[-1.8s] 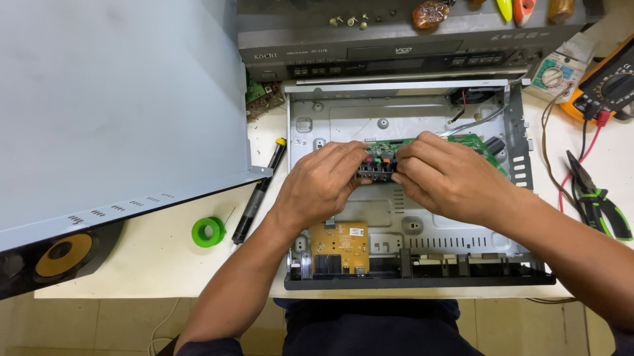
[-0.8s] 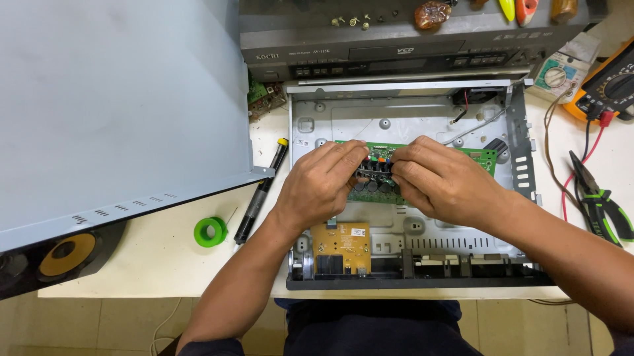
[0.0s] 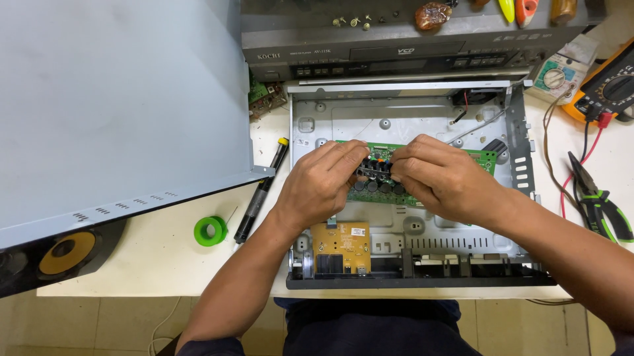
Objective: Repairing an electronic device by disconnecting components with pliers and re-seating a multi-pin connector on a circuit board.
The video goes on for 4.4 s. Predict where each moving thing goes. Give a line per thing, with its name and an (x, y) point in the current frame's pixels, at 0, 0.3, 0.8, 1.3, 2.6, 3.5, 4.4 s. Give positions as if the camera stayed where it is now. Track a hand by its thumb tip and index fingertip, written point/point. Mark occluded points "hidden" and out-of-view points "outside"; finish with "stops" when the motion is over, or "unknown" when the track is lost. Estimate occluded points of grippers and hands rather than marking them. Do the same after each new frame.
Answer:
black multi-pin speaker terminal connector: (381, 169) (381, 172) (445, 160) (462, 157) (394, 134) (397, 143) (396, 141)
large green circuit board: (394, 185) (394, 185) (413, 177) (413, 177) (422, 136) (410, 131) (403, 125)
left hand: (361, 166)/(371, 150) (365, 169)/(369, 151) (359, 218)/(378, 162) (359, 204)/(363, 150) (359, 145)/(361, 116) (367, 162)/(363, 122) (367, 168)/(376, 112)
right hand: (397, 169)/(391, 174) (394, 190)/(395, 145) (450, 170)/(453, 155) (491, 164)/(461, 140) (410, 141)/(399, 123) (408, 152)/(402, 134) (413, 144)/(405, 130)

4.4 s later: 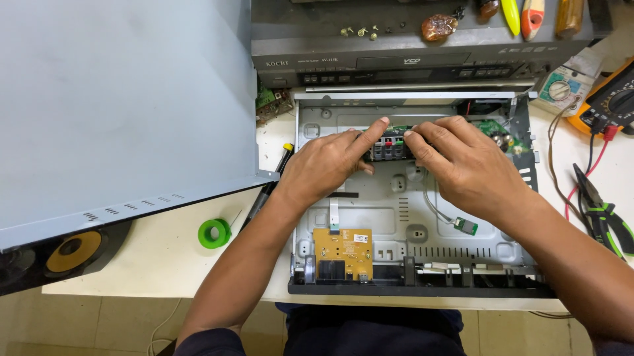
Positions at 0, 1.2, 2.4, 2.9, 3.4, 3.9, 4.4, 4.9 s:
right hand: (418, 152)/(411, 138) (420, 150)/(407, 138) (415, 157)/(406, 142) (414, 161)/(405, 143) stops

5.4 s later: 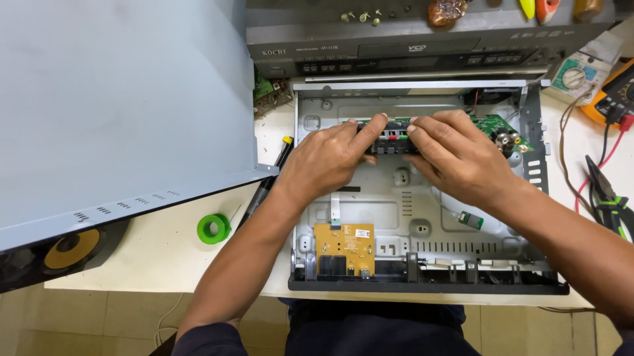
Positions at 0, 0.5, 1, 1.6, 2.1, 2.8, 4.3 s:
black multi-pin speaker terminal connector: (400, 141) (397, 138) (397, 136) (398, 133) (398, 133) (398, 133) (409, 132)
large green circuit board: (406, 123) (402, 123) (402, 123) (403, 123) (403, 122) (405, 123) (417, 141)
left hand: (376, 163)/(387, 114) (377, 156)/(381, 114) (376, 157)/(390, 108) (377, 149)/(388, 113) (380, 150)/(389, 113) (377, 149)/(385, 111) (387, 149)/(397, 110)
right hand: (404, 151)/(407, 133) (398, 145)/(402, 129) (402, 143)/(403, 126) (402, 140)/(402, 121) (402, 140)/(403, 123) (403, 139)/(405, 118) (422, 137)/(428, 119)

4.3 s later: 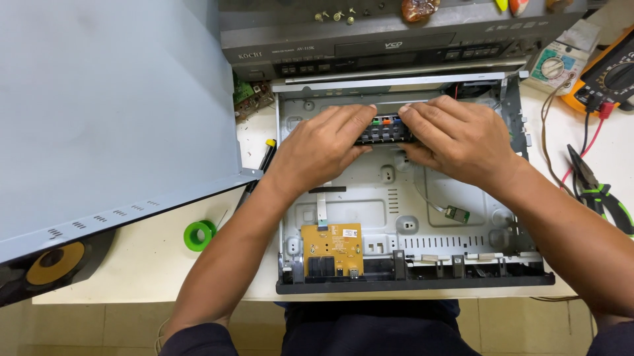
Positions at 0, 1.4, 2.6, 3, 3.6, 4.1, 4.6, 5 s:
large green circuit board: (396, 138) (407, 131) (394, 135) stops
left hand: (368, 147)/(375, 108) (386, 140)/(382, 99) (361, 153)/(366, 104) (362, 153)/(363, 108) (359, 153)/(362, 108) (362, 156)/(363, 107) stops
right hand: (401, 135)/(405, 116) (410, 128)/(401, 98) (405, 120)/(392, 97) (405, 119)/(391, 95) (401, 118)/(390, 94) (401, 119)/(387, 96) stops

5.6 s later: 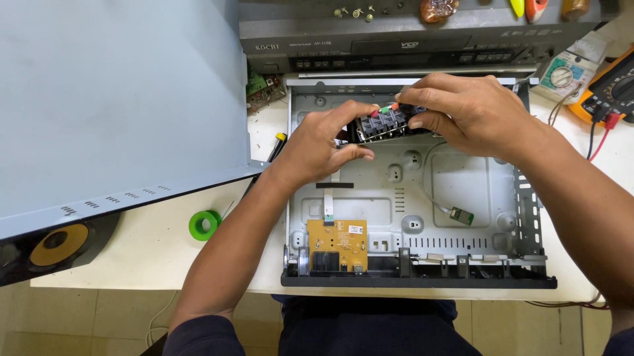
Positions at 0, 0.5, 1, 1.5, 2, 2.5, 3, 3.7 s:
black multi-pin speaker terminal connector: (393, 121) (391, 112) (393, 112) (393, 112) (391, 112) (391, 106) (391, 104) (388, 98)
left hand: (373, 158)/(375, 109) (373, 146)/(375, 96) (370, 141)/(383, 110) (370, 139)/(375, 121) (369, 140)/(369, 125) (371, 137)/(371, 118) (365, 135)/(371, 117) (364, 131)/(369, 114)
right hand: (412, 119)/(399, 98) (408, 112)/(399, 88) (406, 114)/(399, 89) (409, 118)/(404, 92) (407, 117)/(402, 91) (407, 112)/(402, 83) (406, 111)/(402, 82) (405, 104)/(402, 76)

